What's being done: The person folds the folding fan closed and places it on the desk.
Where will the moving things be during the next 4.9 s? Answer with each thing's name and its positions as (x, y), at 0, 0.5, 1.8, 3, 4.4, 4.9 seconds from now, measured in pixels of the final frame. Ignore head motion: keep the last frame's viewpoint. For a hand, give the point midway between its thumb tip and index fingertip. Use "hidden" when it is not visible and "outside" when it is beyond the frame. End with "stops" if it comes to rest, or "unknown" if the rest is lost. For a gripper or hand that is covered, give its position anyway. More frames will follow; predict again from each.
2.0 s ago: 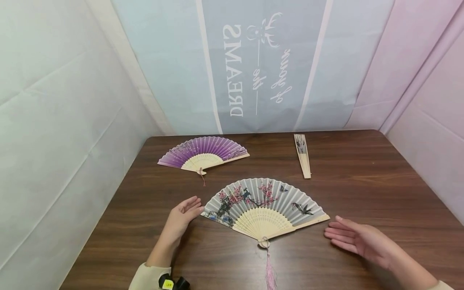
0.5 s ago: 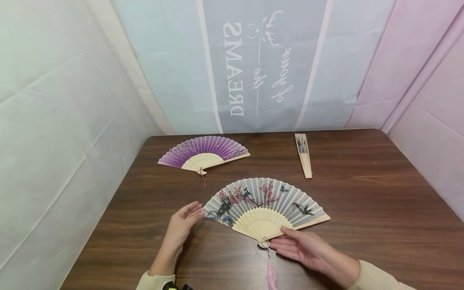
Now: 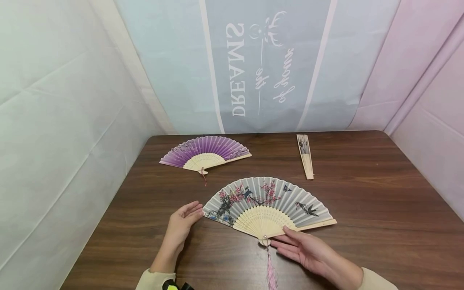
gray folding fan with birds and blossoms: (266, 206) (267, 204) (260, 183) (258, 170) stops
left hand: (203, 209) (203, 206) (211, 193) (216, 176) (219, 171) (221, 170)
right hand: (285, 231) (287, 229) (280, 205) (279, 189) stops

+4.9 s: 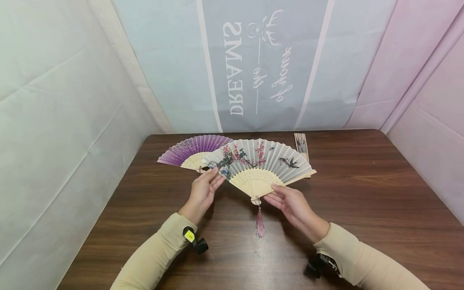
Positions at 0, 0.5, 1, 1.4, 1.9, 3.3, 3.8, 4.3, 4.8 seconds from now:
right hand: (276, 187) (274, 187) (274, 187) (273, 189) (270, 190) (268, 190) stops

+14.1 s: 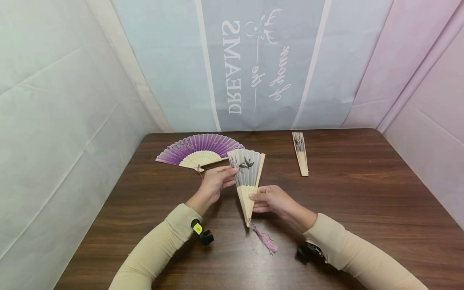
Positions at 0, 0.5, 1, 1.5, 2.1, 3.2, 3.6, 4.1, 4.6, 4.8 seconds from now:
gray folding fan with birds and blossoms: (247, 184) (247, 185) (246, 185) (246, 184) (245, 184) (257, 155) (262, 150) (261, 153) stops
left hand: (239, 170) (240, 171) (241, 170) (242, 170) (244, 170) (256, 162) stops
right hand: (253, 200) (252, 201) (253, 200) (252, 200) (250, 199) (262, 163) (268, 154) (267, 156) (267, 159) (270, 159)

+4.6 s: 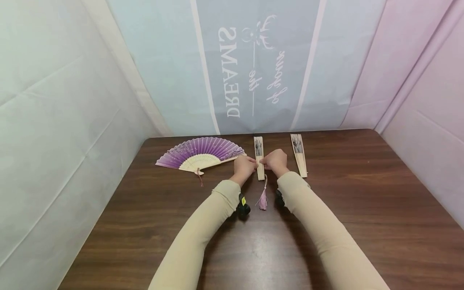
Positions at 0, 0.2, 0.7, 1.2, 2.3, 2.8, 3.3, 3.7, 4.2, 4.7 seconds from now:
purple folding fan: (200, 155) (200, 155) (200, 155) (200, 155) (201, 154) (201, 154) (201, 154) (202, 155) (204, 154) (214, 158)
left hand: (261, 165) (258, 164) (213, 153) (173, 155) (154, 162) (155, 162) (156, 160) (154, 161) (152, 167) (167, 178)
right hand: (266, 161) (269, 161) (276, 158) (234, 163) (213, 162) (212, 162) (212, 164) (214, 164) (219, 165) (231, 172)

